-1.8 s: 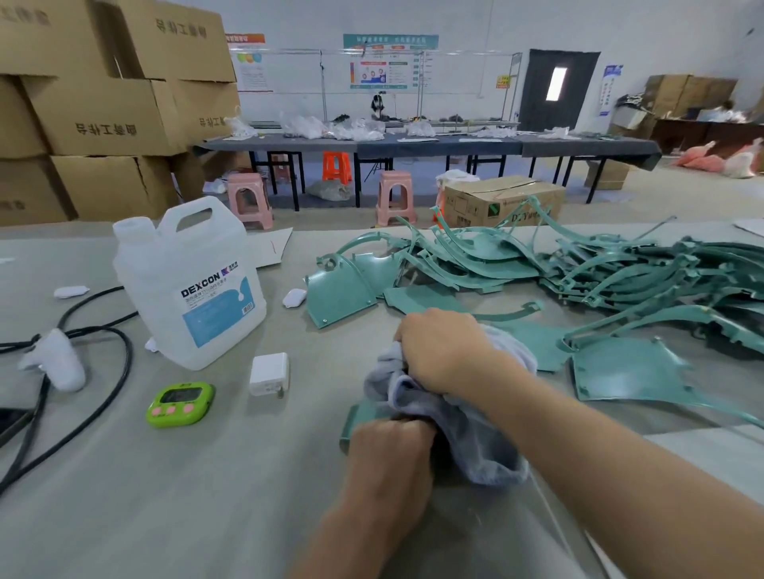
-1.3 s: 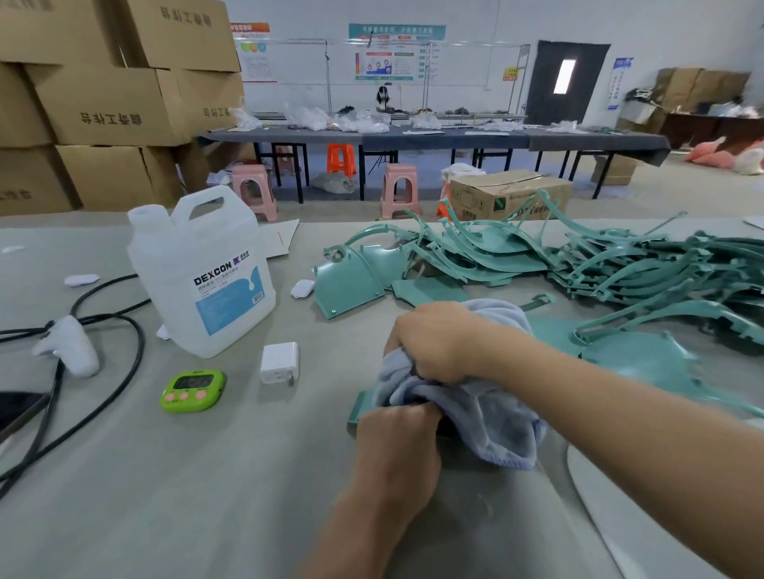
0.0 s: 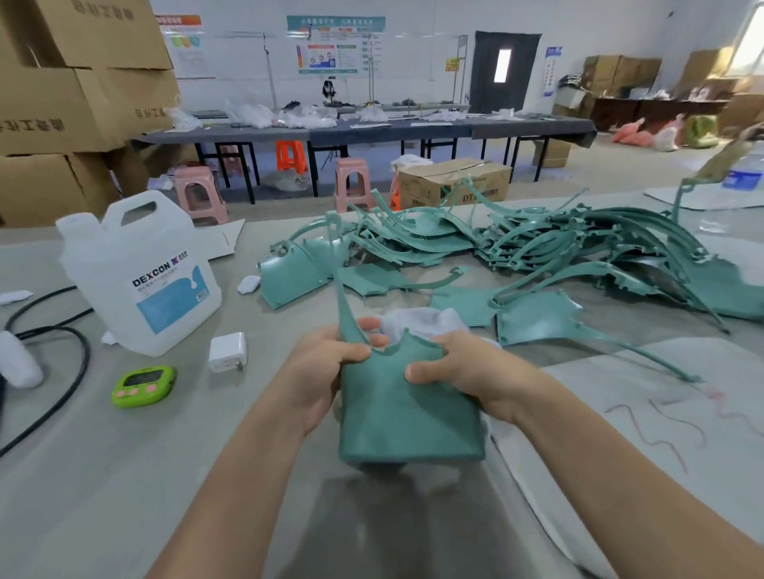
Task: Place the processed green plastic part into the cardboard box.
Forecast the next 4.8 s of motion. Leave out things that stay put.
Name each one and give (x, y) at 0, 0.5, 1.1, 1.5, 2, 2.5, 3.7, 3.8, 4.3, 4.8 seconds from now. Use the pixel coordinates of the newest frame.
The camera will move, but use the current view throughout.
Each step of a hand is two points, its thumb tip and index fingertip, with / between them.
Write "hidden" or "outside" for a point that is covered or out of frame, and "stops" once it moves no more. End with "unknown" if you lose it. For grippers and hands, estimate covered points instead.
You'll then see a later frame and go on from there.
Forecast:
green plastic part with long arm: (406, 404) outside outside outside hidden hidden hidden hidden hidden hidden
green plastic part with long arm: (371, 278) (371, 278) (371, 278) (371, 278) (371, 278) (371, 278) (289, 319) (282, 309) (321, 362) (359, 400)
grey-blue cloth: (424, 324) (424, 324) (424, 324) (424, 324) (424, 324) (434, 375) (363, 355) (363, 355) (363, 292) (365, 304)
yellow-handled knife: (506, 358) (506, 358) (506, 358) (506, 358) (506, 358) (506, 358) (506, 358) (506, 358) (506, 358) (489, 351)
left hand: (364, 353)/(375, 329) (669, 438)/(716, 482) outside outside (550, 317)/(549, 373) (396, 382)/(393, 354) (282, 325)/(283, 304) (264, 320)/(267, 302) (279, 334)/(284, 333) (334, 349)/(329, 368)
right hand: (405, 377)/(395, 366) outside/(760, 564) outside outside (526, 359)/(538, 353) (436, 281)/(427, 251) (393, 359)/(388, 337) (366, 429)/(356, 385) (389, 322)/(380, 301) (506, 355)/(509, 361)

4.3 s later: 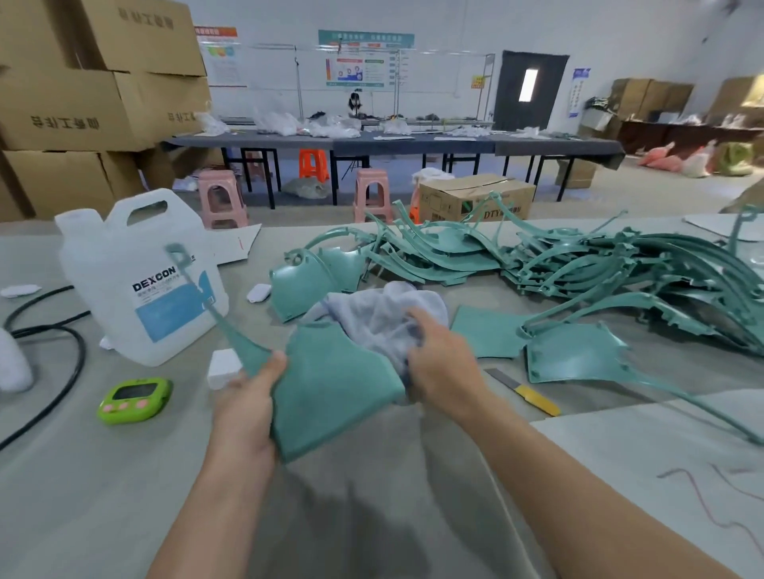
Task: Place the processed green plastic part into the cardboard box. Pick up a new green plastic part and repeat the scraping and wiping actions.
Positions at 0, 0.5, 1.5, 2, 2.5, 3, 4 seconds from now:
green plastic part with long arm: (328, 384) (367, 429) (354, 416) (354, 411) (355, 417) (358, 427) (321, 371)
grey-blue cloth: (382, 316) (384, 332) stops
yellow-handled knife: (526, 393) (519, 391) (416, 389) (416, 396) (428, 405) (421, 406) (413, 409)
left hand: (284, 355)/(290, 353) (344, 375)/(337, 396) (327, 358)/(338, 372) (327, 355)/(335, 376) (331, 359)/(342, 380) (335, 363)/(347, 382) (270, 351)/(282, 359)
right hand: (408, 350)/(399, 324) (539, 397)/(542, 404) (424, 399)/(405, 390) (422, 404)/(406, 393) (431, 412)/(417, 402) (426, 409)/(408, 401) (415, 417)/(404, 406)

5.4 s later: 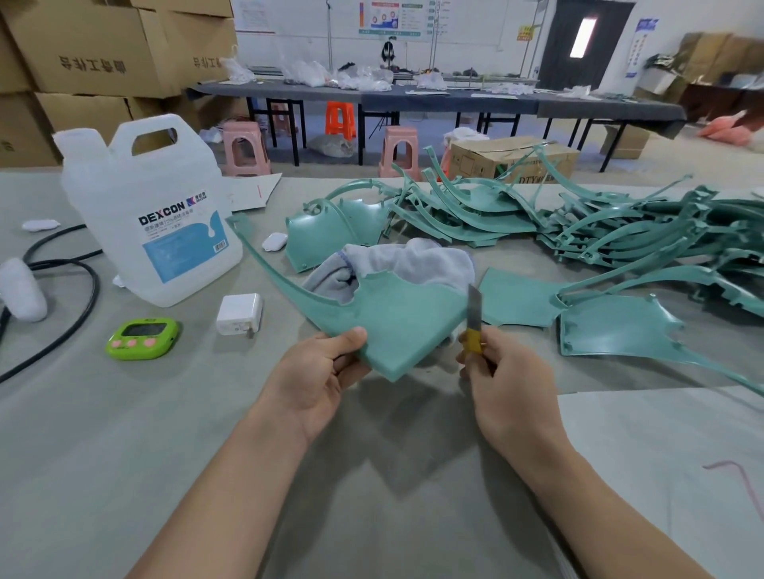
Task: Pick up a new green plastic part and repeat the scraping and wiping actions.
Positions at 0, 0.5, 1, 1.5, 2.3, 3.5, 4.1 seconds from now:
green plastic part with long arm: (400, 319) (384, 305) (391, 313) (399, 363) (408, 364) (393, 356) (392, 440)
yellow-handled knife: (473, 334) (401, 371) (514, 315) (506, 310) (456, 315) (468, 320) (451, 272)
left hand: (365, 334)/(373, 321) (352, 326)/(361, 322) (353, 335)/(360, 327) (364, 319)/(360, 338) (368, 317)/(352, 351) (352, 311)/(338, 348) (389, 363)/(396, 392)
right hand: (473, 351)/(458, 352) (417, 377)/(397, 380) (513, 333)/(497, 342) (499, 324)/(488, 345) (458, 323)/(471, 358) (465, 337)/(455, 357) (449, 280)/(467, 292)

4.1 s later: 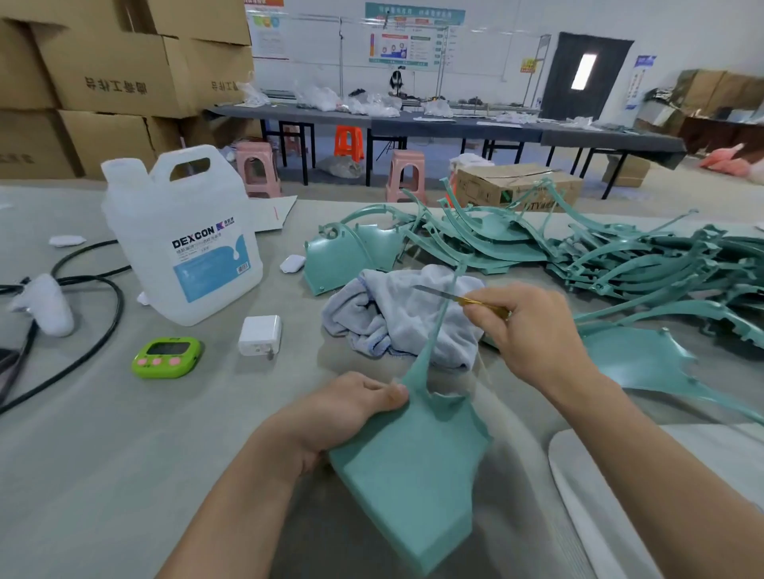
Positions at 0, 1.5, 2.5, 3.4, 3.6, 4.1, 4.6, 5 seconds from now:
green plastic part with long arm: (414, 468) (418, 447) (368, 316) (398, 364) (398, 363) (391, 363) (381, 344) (369, 353)
yellow-handled knife: (472, 302) (513, 311) (493, 330) (481, 331) (509, 326) (555, 338) (587, 345) (560, 399)
left hand: (411, 390)/(418, 419) (401, 379)/(412, 399) (373, 342)/(376, 357) (388, 374)/(402, 342) (388, 375)/(405, 342) (385, 371)/(401, 343) (376, 364)/(382, 380) (367, 377)/(367, 356)
right hand: (470, 310)/(487, 322) (509, 322)/(511, 350) (483, 340)/(468, 344) (482, 338)/(486, 372) (509, 337)/(510, 371) (561, 342)/(557, 378) (594, 346)/(578, 380) (586, 340)/(594, 375)

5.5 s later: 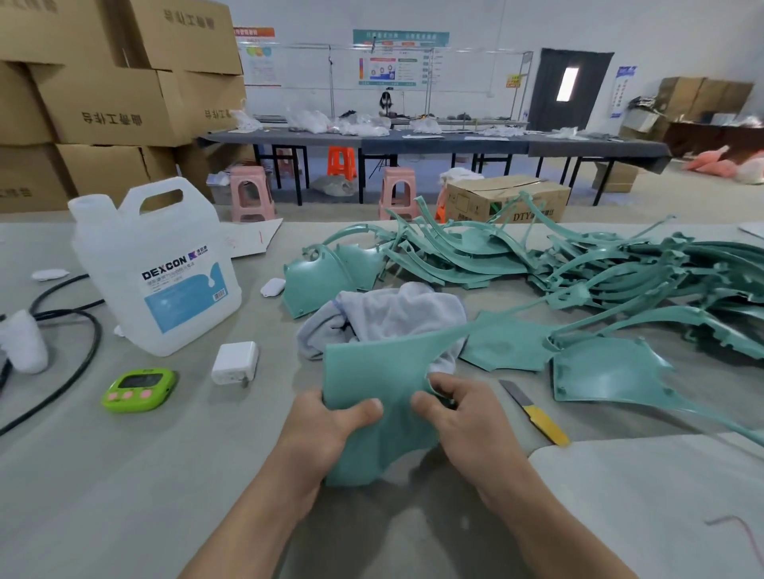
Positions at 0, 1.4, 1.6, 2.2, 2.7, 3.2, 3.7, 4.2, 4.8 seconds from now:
green plastic part with long arm: (380, 400) (386, 413) (379, 407) (378, 375) (270, 341) (282, 365) (304, 365) (282, 373) (316, 371)
grey-blue cloth: (388, 316) (388, 316) (388, 316) (388, 316) (345, 336) (356, 356) (357, 356) (351, 390) (474, 345)
left hand: (380, 406)/(380, 395) (340, 360)/(349, 391) (335, 369)/(352, 382) (366, 394)/(372, 346) (277, 370)/(278, 349) (301, 382)/(315, 381) (285, 372)/(296, 389) (291, 372)/(302, 383) (325, 412)/(350, 370)
right hand: (410, 392)/(405, 401) (402, 422)/(391, 393) (407, 414)/(394, 387) (436, 402)/(437, 351) (404, 330)/(401, 320) (319, 340)/(315, 338) (382, 258)/(379, 269) (319, 363)/(332, 379) (570, 249)/(567, 254)

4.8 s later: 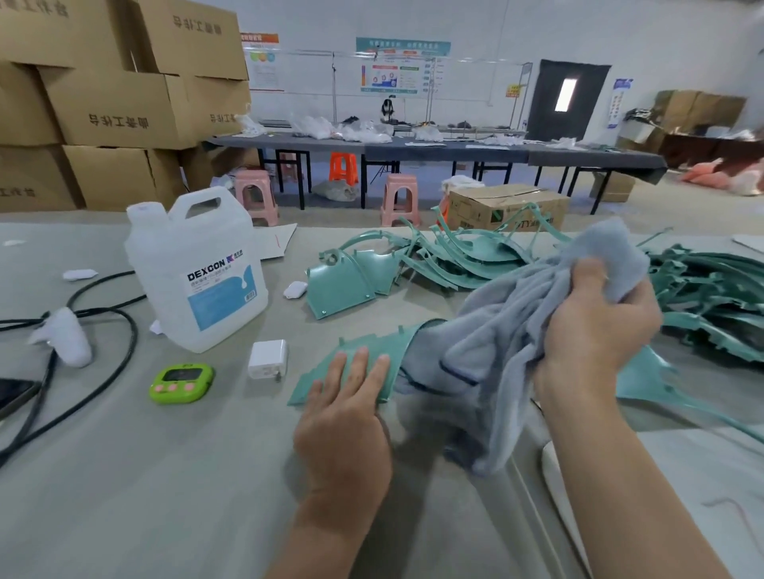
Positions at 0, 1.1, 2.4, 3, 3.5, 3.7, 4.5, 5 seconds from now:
green plastic part with long arm: (358, 364) (396, 390) (467, 391) outside hidden hidden hidden hidden
grey-blue cloth: (507, 340) (484, 385) (506, 354) (506, 354) (490, 363) (484, 367) (458, 381) (457, 377)
glossy green plastic part with long arm: (645, 377) (645, 377) (645, 377) (645, 377) (645, 377) (645, 377) (645, 377) (585, 377)
left hand: (363, 402)/(384, 365) (395, 417)/(433, 375) (413, 357)/(431, 363) outside outside outside (448, 383)/(433, 351) (379, 340)/(344, 312)
right hand: (585, 258)/(583, 263) (463, 321)/(457, 319) (486, 372)/(481, 371) outside outside outside (483, 358)/(473, 348) (536, 311)/(529, 293)

